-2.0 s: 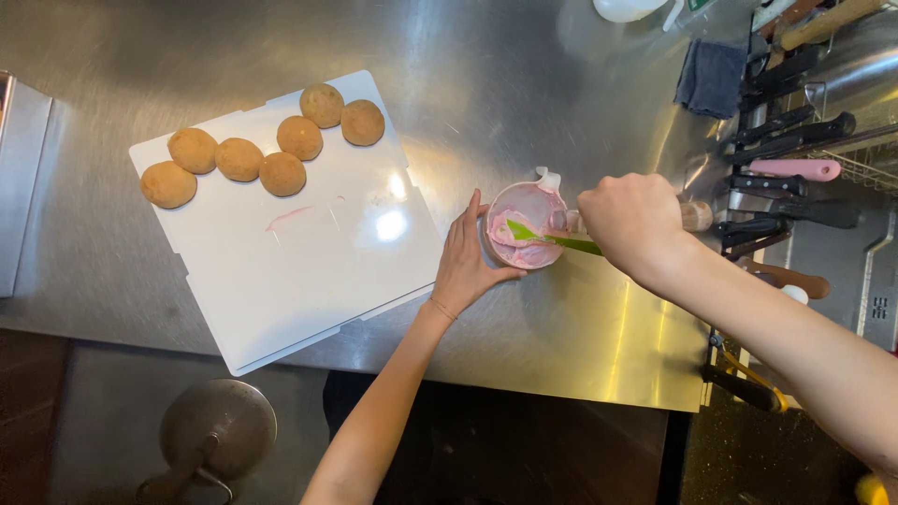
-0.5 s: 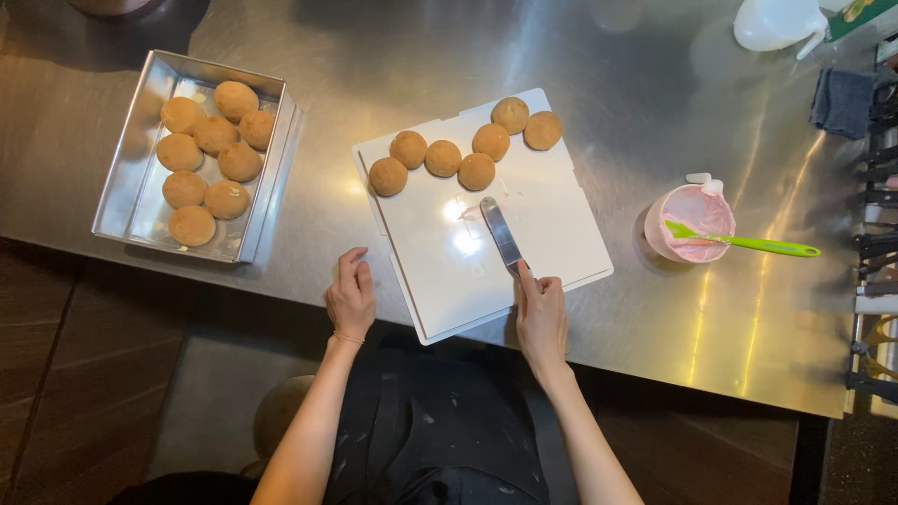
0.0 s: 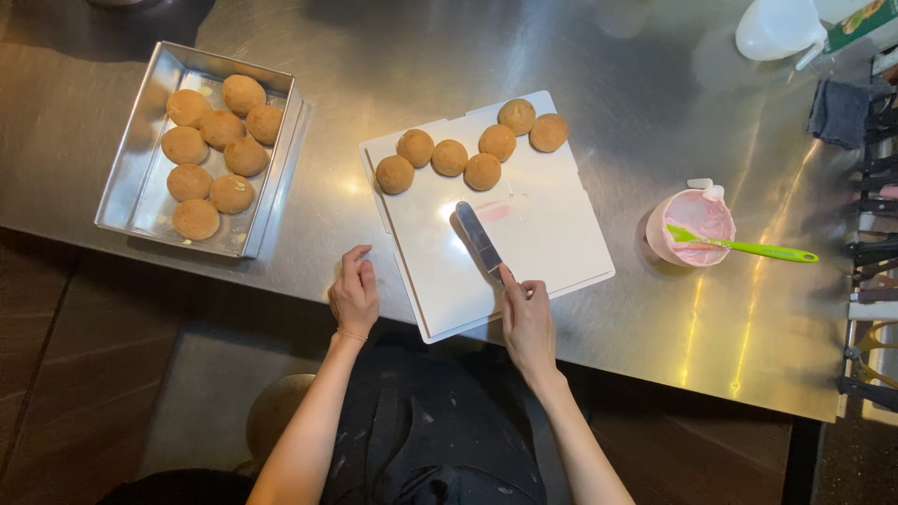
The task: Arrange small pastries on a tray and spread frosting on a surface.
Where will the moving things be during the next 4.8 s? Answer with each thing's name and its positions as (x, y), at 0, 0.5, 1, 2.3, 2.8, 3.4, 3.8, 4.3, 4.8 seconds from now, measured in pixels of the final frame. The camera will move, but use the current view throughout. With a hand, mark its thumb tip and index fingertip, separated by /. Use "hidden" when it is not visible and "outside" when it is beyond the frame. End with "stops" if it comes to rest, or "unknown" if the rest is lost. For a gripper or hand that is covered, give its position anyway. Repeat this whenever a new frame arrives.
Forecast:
metal offset spatula with wooden handle: (497, 268) (537, 257) (551, 247) (531, 248) (550, 241) (476, 261) (480, 264) (527, 246) (553, 240)
right hand: (501, 299)/(498, 267) (548, 292)/(542, 258) (556, 276)/(560, 247) (541, 279)/(535, 249) (554, 269)/(557, 241) (487, 293)/(482, 260) (492, 297)/(483, 261) (538, 278)/(532, 247) (557, 267)/(559, 241)

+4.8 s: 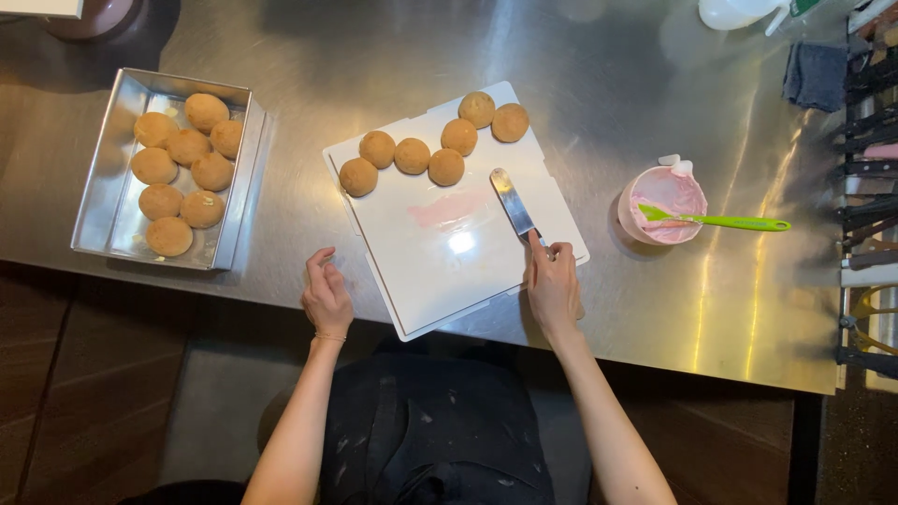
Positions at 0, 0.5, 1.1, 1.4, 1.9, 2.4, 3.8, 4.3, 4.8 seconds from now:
metal offset spatula with wooden handle: (528, 233) (460, 255) (448, 260) (481, 251) (582, 231) (767, 238) (540, 267) (530, 272) (472, 286)
right hand: (534, 260)/(534, 233) (476, 286)/(466, 254) (466, 295)/(452, 261) (493, 285)/(483, 252) (585, 260)/(591, 231) (779, 237)/(783, 230) (550, 295)/(548, 269) (536, 292)/(538, 267) (485, 313)/(479, 284)

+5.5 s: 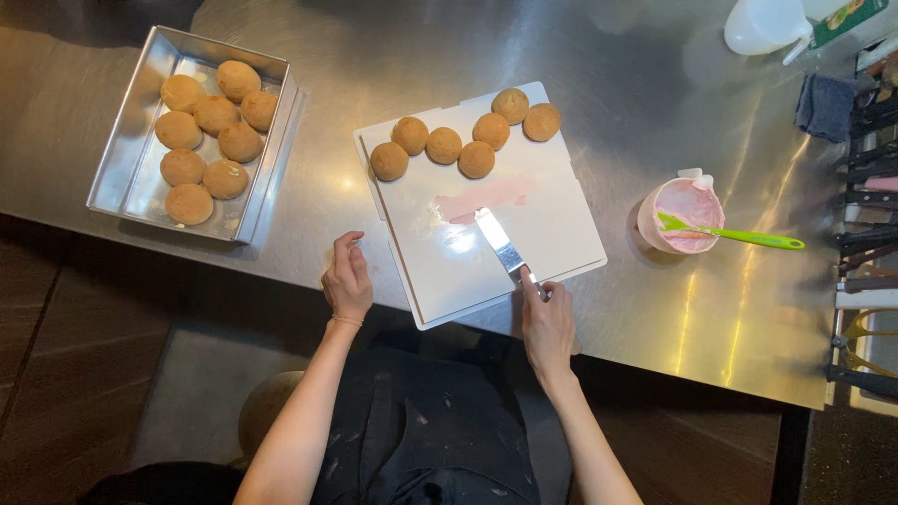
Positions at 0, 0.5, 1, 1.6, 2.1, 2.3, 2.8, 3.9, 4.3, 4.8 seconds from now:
metal offset spatula with wooden handle: (518, 271) (576, 249) (528, 262) (562, 253) (541, 230) (517, 237) (447, 261) (549, 231) (571, 224) (512, 241)
right hand: (530, 303)/(524, 270) (574, 279)/(580, 251) (534, 288)/(536, 262) (563, 279)/(568, 252) (545, 253)/(549, 228) (523, 261)/(527, 236) (461, 289)/(455, 259) (552, 262)/(555, 231) (574, 251)/(580, 224) (519, 267)/(520, 239)

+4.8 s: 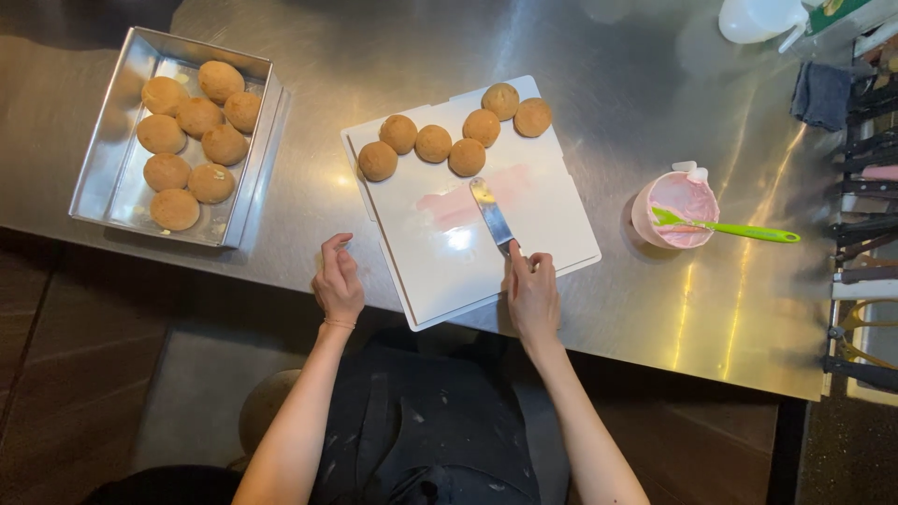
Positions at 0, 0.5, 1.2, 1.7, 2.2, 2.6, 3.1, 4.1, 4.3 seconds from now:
metal offset spatula with wooden handle: (507, 245) (428, 278) (492, 291) (551, 275) (801, 262) (802, 267) (715, 273) (536, 282) (554, 275)
left hand: (343, 250)/(347, 237) (341, 250)/(345, 237) (341, 254)/(345, 240) (344, 256)/(347, 242) (346, 263)/(353, 254) (345, 272)/(351, 266) (347, 269)/(352, 259) (342, 252)/(350, 241) (340, 254)/(349, 243)
right hand: (514, 272)/(515, 244) (447, 307)/(438, 275) (505, 322)/(502, 289) (559, 306)/(560, 276) (830, 272)/(814, 262) (829, 270)/(813, 264) (738, 303)/(715, 267) (552, 317)/(537, 281) (564, 308)/(555, 275)

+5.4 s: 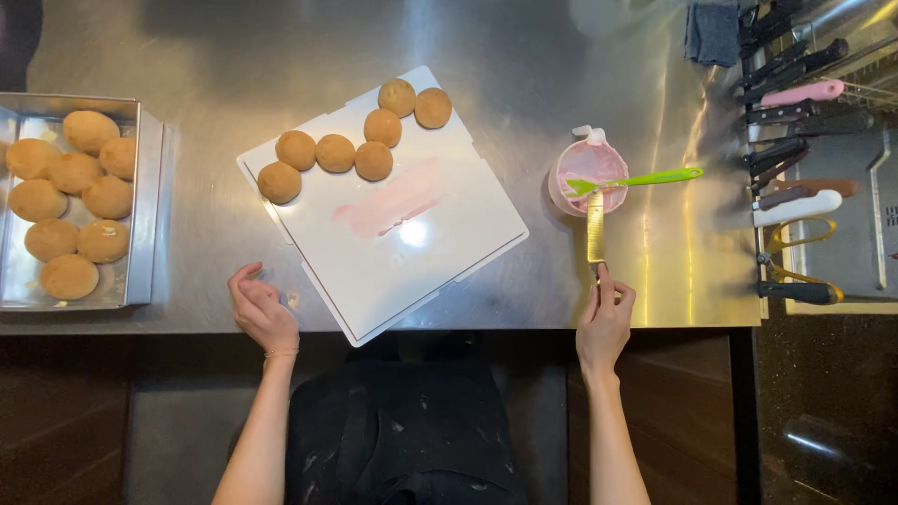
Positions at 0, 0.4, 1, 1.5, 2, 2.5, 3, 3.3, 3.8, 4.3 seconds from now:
metal offset spatula with wooden handle: (596, 262) (596, 289) (467, 210) (439, 222) (367, 267) (402, 247) (438, 232) (482, 211) (472, 210) (423, 234)
right hand: (594, 289)/(602, 267) (593, 315)/(601, 290) (473, 236)/(473, 211) (446, 244)/(447, 221) (391, 293)/(376, 264) (419, 275)/(408, 244) (456, 265)/(443, 234) (495, 241)/(486, 212) (482, 235)/(480, 209) (435, 263)/(430, 233)

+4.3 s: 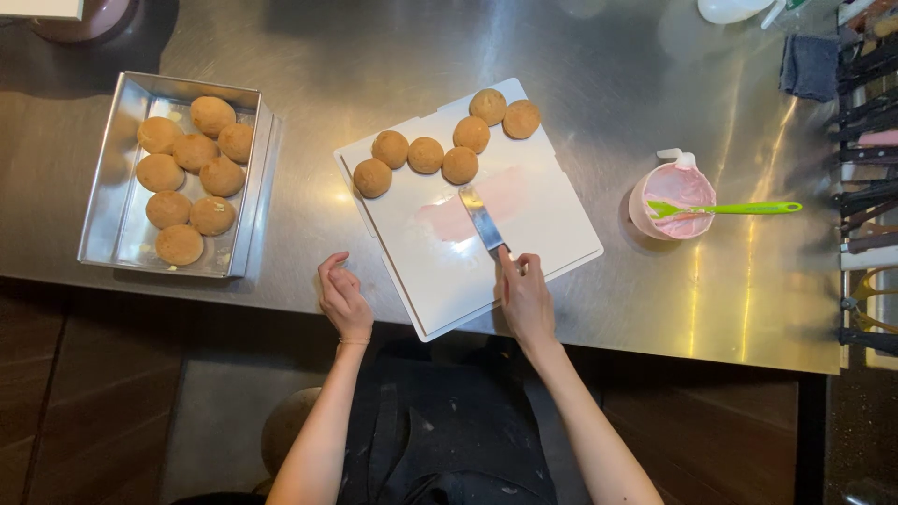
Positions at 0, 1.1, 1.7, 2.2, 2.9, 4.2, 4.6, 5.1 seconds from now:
metal offset spatula with wooden handle: (497, 248) (478, 256) (572, 222) (508, 237) (427, 285) (565, 218) (511, 238) (408, 291)
right hand: (505, 278)/(505, 249) (493, 288)/(482, 257) (572, 252)/(576, 226) (516, 263)/(516, 236) (444, 317)/(432, 285) (569, 246)/(571, 220) (518, 266)/(519, 239) (430, 322)/(418, 291)

